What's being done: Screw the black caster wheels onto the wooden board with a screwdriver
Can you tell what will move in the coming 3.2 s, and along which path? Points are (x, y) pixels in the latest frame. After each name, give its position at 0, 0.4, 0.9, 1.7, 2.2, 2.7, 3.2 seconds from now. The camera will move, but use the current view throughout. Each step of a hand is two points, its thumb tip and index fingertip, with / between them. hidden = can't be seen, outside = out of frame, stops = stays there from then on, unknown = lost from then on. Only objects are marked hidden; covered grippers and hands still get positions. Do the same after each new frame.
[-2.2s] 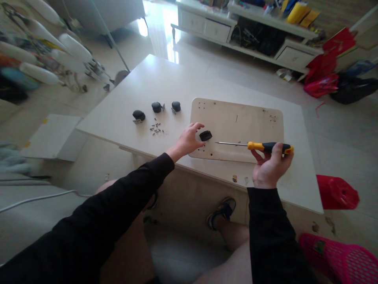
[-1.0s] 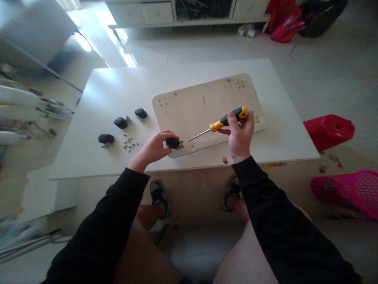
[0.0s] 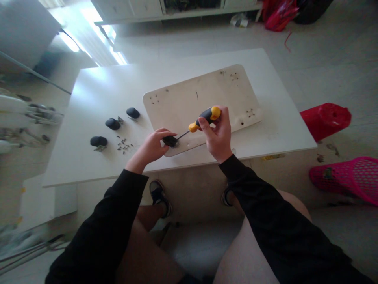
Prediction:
yellow and black screwdriver: (198, 124) (195, 125) (191, 125) (191, 126) (189, 126) (184, 127) (173, 124)
left hand: (166, 147)/(178, 137) (167, 146)/(177, 137) (169, 146)/(178, 134) (174, 148)/(173, 138) (177, 148)/(172, 140) (178, 150)/(173, 140) (170, 148)/(175, 136)
right hand: (199, 120)/(207, 113) (193, 123)/(200, 112) (187, 129)/(189, 108) (185, 131)/(186, 107) (185, 132)/(182, 106) (184, 133)/(176, 112) (179, 124)/(161, 109)

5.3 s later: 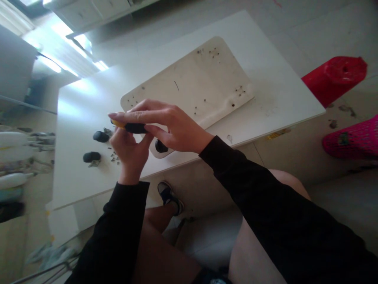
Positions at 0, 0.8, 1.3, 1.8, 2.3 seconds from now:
left hand: (155, 128)/(144, 119) (154, 130)/(133, 123) (157, 132)/(128, 119) (158, 135)/(127, 117) (153, 135)/(123, 116)
right hand: (152, 126)/(112, 120) (162, 121)/(121, 105) (158, 124)/(118, 107) (159, 124)/(122, 100) (153, 123)/(126, 97)

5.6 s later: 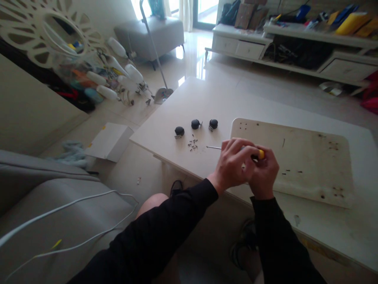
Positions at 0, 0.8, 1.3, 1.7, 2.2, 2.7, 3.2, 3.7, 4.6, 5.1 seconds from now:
yellow and black screwdriver: (248, 154) (312, 168) (311, 166) (308, 166) (320, 169) (330, 177) (316, 177) (301, 176) (294, 177) (295, 177)
small metal screw: hidden (254, 153) (256, 152) (253, 155) (257, 154) (272, 174) (273, 181) (271, 185) (266, 183) (264, 183)
left hand: (248, 155)/(255, 157) (257, 156)/(254, 151) (259, 154)/(253, 152) (255, 156)/(253, 155) (255, 166)/(256, 149) (253, 183)/(254, 170) (240, 174)/(248, 166) stops
right hand: (242, 151)/(249, 147) (352, 170)/(339, 172) (351, 168)/(339, 170) (351, 168)/(337, 168) (362, 171)/(355, 174) (357, 174)/(371, 177) (332, 174)/(345, 170) (301, 176)/(316, 165) (291, 178)/(310, 166) (295, 178)/(311, 165)

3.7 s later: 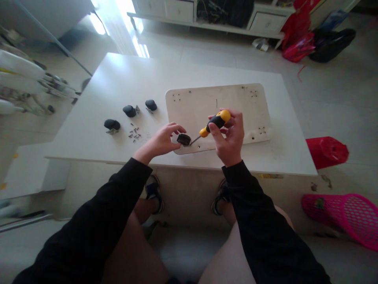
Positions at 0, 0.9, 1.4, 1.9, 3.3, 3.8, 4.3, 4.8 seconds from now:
yellow and black screwdriver: (210, 127) (205, 130) (206, 129) (201, 131) (189, 139) (186, 141) (192, 138) (186, 142)
left hand: (180, 144)/(186, 135) (180, 144)/(186, 135) (180, 144)/(187, 135) (181, 144)/(187, 136) (183, 144)/(191, 138) (197, 145)/(195, 142) (195, 145)/(198, 136) (192, 142)/(200, 135)
right hand: (208, 126)/(219, 113) (202, 132)/(213, 114) (205, 130)/(215, 114) (198, 135)/(205, 113) (191, 142)/(199, 130) (188, 143)/(191, 136) (191, 142)/(200, 130) (193, 146)/(193, 130)

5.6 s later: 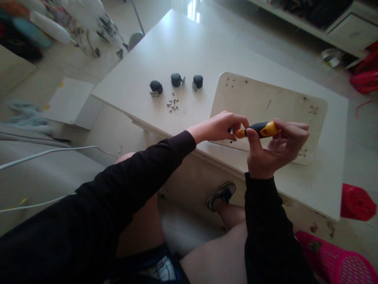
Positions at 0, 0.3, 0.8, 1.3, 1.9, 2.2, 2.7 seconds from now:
yellow and black screwdriver: (252, 131) (248, 130) (248, 128) (248, 130) (247, 130) (247, 130) (285, 129)
left hand: (236, 137)/(245, 133) (235, 136)/(247, 130) (234, 135)/(246, 130) (235, 135)/(246, 130) (234, 136)/(244, 132) (232, 136)/(246, 129) (217, 111)/(233, 106)
right hand: (247, 135)/(271, 123) (251, 138)/(271, 120) (252, 138)/(268, 120) (251, 138)/(269, 120) (246, 138)/(269, 120) (242, 137)/(271, 120) (311, 127)/(354, 119)

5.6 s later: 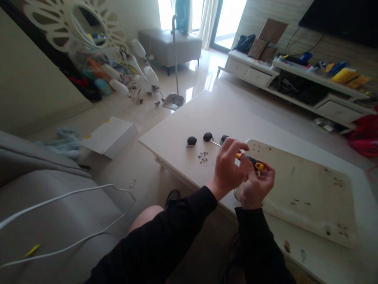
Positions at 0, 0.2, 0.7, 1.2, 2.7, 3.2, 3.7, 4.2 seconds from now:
yellow and black screwdriver: (248, 160) (269, 167) (308, 188) (314, 192) (313, 224) (299, 220) (292, 216) (289, 214)
small metal screw: hidden (228, 146) (259, 163) (262, 168) hidden hidden hidden hidden
left hand: (241, 155)/(247, 153) (226, 149)/(230, 145) (262, 163)/(256, 163) (265, 172)/(262, 168) (257, 186)/(259, 184) (248, 185)/(253, 183) (245, 186)/(250, 185) (245, 187)/(249, 187)
right hand: (251, 160)/(257, 159) (288, 175)/(298, 178) (341, 203)/(344, 205) (357, 204)/(347, 208) (309, 221)/(340, 222) (287, 217)/(316, 216) (279, 215)/(305, 211) (273, 210)/(301, 205)

